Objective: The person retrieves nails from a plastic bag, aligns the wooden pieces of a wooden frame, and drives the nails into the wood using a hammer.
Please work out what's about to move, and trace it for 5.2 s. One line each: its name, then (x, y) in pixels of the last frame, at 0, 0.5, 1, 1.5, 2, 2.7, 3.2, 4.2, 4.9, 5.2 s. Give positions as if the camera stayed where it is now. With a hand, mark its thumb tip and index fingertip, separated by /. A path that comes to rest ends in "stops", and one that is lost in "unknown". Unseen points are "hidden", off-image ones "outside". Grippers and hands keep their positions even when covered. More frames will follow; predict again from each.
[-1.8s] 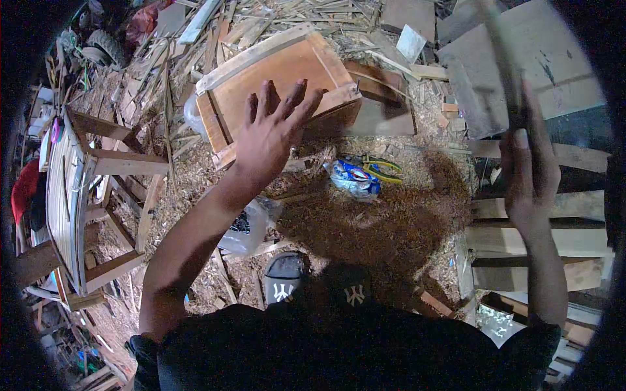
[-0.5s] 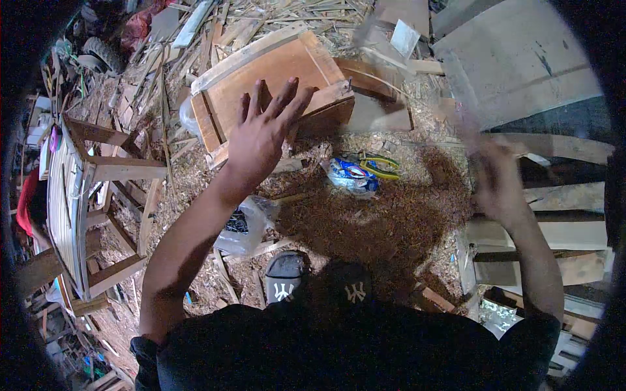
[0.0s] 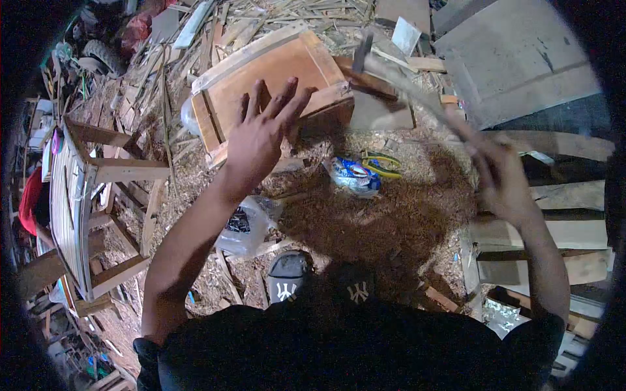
hammer with long wooden handle: (416, 95) (453, 67) (497, 92) (410, 99) (457, 72) (421, 92) (448, 69) (406, 119) (433, 49) (429, 62)
left hand: (277, 119)/(308, 87) (287, 119)/(310, 84) (290, 119)/(310, 85) (283, 121)/(309, 84) (276, 121)/(309, 85) (290, 117)/(311, 81) (271, 124)/(311, 82) (291, 118)/(310, 82) (272, 122)/(311, 81) (274, 124)/(312, 83)
right hand: (476, 149)/(453, 113) (491, 128)/(478, 83) (486, 146)/(477, 114) (472, 146)/(456, 110) (493, 121)/(482, 85) (467, 149)/(449, 108) (484, 132)/(470, 93) (459, 156)/(442, 129) (461, 87)/(441, 68) (461, 86)/(448, 79)

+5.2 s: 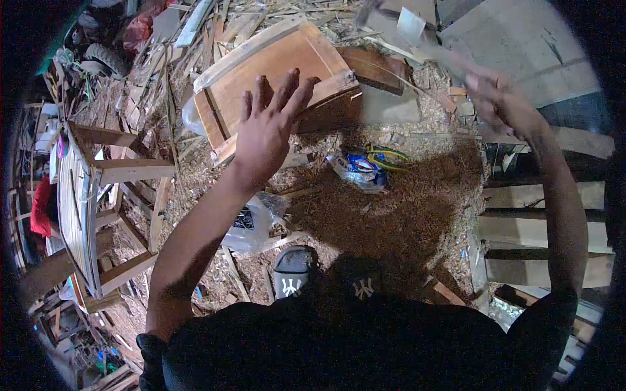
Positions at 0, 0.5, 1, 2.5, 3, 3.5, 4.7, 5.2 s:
hammer with long wooden handle: (432, 53) (436, 51) (411, 99) (444, 39) (435, 51) (414, 96) (426, 89) (447, 38)
left hand: (274, 121)/(311, 78) (274, 121)/(310, 80) (288, 114)/(311, 76) (273, 114)/(309, 77) unknown
right hand: (467, 77)/(453, 70) (477, 82)/(460, 62) (468, 119)/(445, 102) (477, 77)/(460, 57) (484, 89)/(463, 73) (473, 86)/(455, 74) (478, 108)/(457, 94) (478, 67)/(459, 52)

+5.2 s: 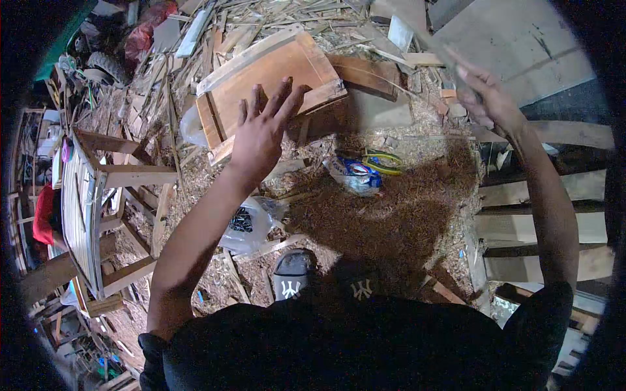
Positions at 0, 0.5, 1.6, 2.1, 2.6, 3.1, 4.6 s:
hammer with long wooden handle: (430, 41) (396, 97) (407, 90) (430, 125) (430, 138) stops
right hand: (461, 66)/(443, 54) (446, 113)/(423, 98) (463, 96)/(444, 79) (443, 146)/(444, 158) (430, 153)/(437, 164) stops

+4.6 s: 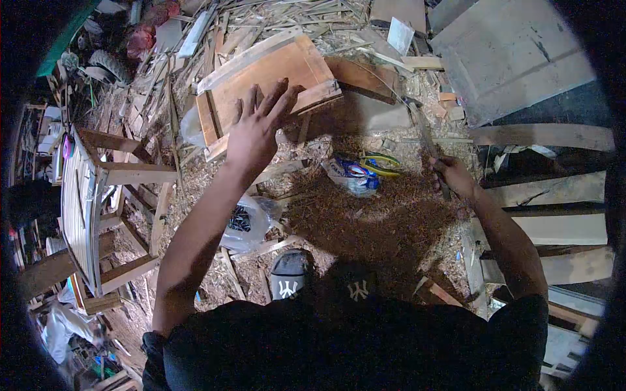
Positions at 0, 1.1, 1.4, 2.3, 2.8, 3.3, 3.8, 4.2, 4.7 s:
hammer with long wooden handle: (427, 143) (428, 142) (427, 141) (428, 142) (428, 142) (428, 141) (434, 126) (420, 97) (388, 108)
left hand: (264, 120)/(293, 86) (255, 116)/(283, 78) (258, 110)/(285, 77) (269, 117)/(299, 82) (270, 115)/(298, 79) (266, 114)/(296, 83) (274, 114)/(296, 83) (276, 110)/(295, 81) (283, 116)/(290, 82)
right hand: (429, 156)/(430, 167) (432, 157)/(432, 165) (430, 157)/(431, 166) (430, 157)/(430, 166) (430, 157)/(431, 168) (430, 156)/(430, 166) (441, 149)/(442, 155) (447, 154)/(442, 129) (437, 158)/(420, 122)

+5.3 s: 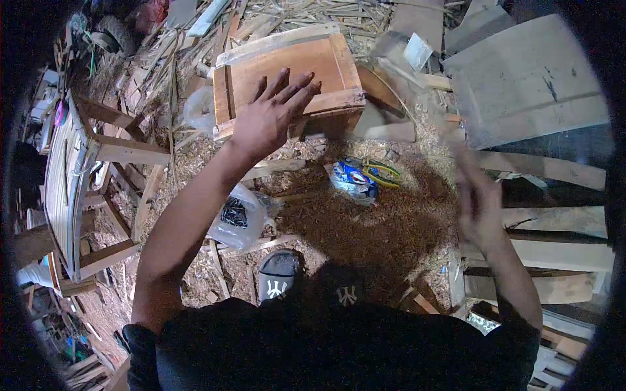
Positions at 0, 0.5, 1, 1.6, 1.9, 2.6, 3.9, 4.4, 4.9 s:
hammer with long wooden handle: (430, 112) (414, 121) (448, 96) (405, 125) (434, 94) (478, 91) (419, 166) hidden hidden
left hand: (296, 110)/(315, 80) (295, 109)/(315, 80) (289, 110)/(315, 79) (290, 108)/(314, 78) (292, 110)/(316, 79) (290, 108)/(316, 78) (282, 105)/(314, 75) (301, 106)/(314, 77) (294, 99)/(315, 72)
right hand: (477, 169)/(488, 126) (455, 178)/(444, 140) (478, 166)/(479, 120) (442, 184)/(432, 148) (459, 157)/(455, 118) (479, 163)/(480, 126) (433, 192)/(434, 189) (354, 125)/(362, 113) (342, 119)/(348, 107)

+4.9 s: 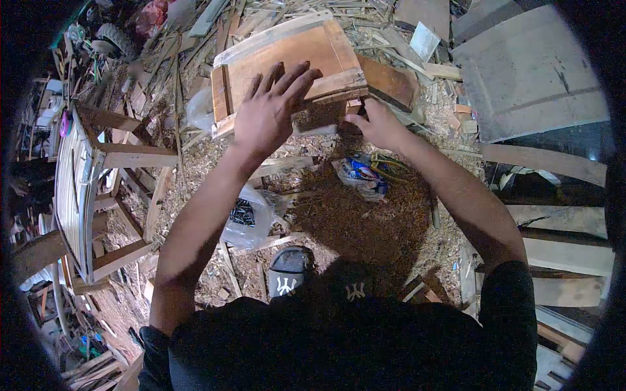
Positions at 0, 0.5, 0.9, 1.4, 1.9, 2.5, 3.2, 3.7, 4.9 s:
hammer with long wooden handle: hidden hidden hidden hidden hidden hidden (426, 171) (424, 166) (370, 103)
wooden frame with panel and legs: (287, 73) (288, 76) (285, 77) (287, 79) (283, 75) (283, 78) (263, 69) (266, 88) (291, 173)
short wooden support post: (352, 113) (355, 117) (356, 118) (360, 119) (359, 115) (358, 116) (369, 130) hidden hidden
left hand: (295, 97)/(315, 68) (288, 102)/(317, 72) (293, 106)/(314, 74) (295, 107)/(316, 76) (290, 106)/(310, 70) (296, 109)/(313, 74) (260, 69)/(260, 30) (263, 84)/(273, 46) (289, 120)/(296, 121)
right hand: (347, 115)/(353, 101) (348, 118)/(353, 106) (348, 120)/(356, 113) (354, 117)/(369, 119) (354, 115)/(363, 107) (353, 118)/(366, 112) (417, 133)/(428, 119) (421, 165)/(428, 156) (387, 130)/(382, 98)

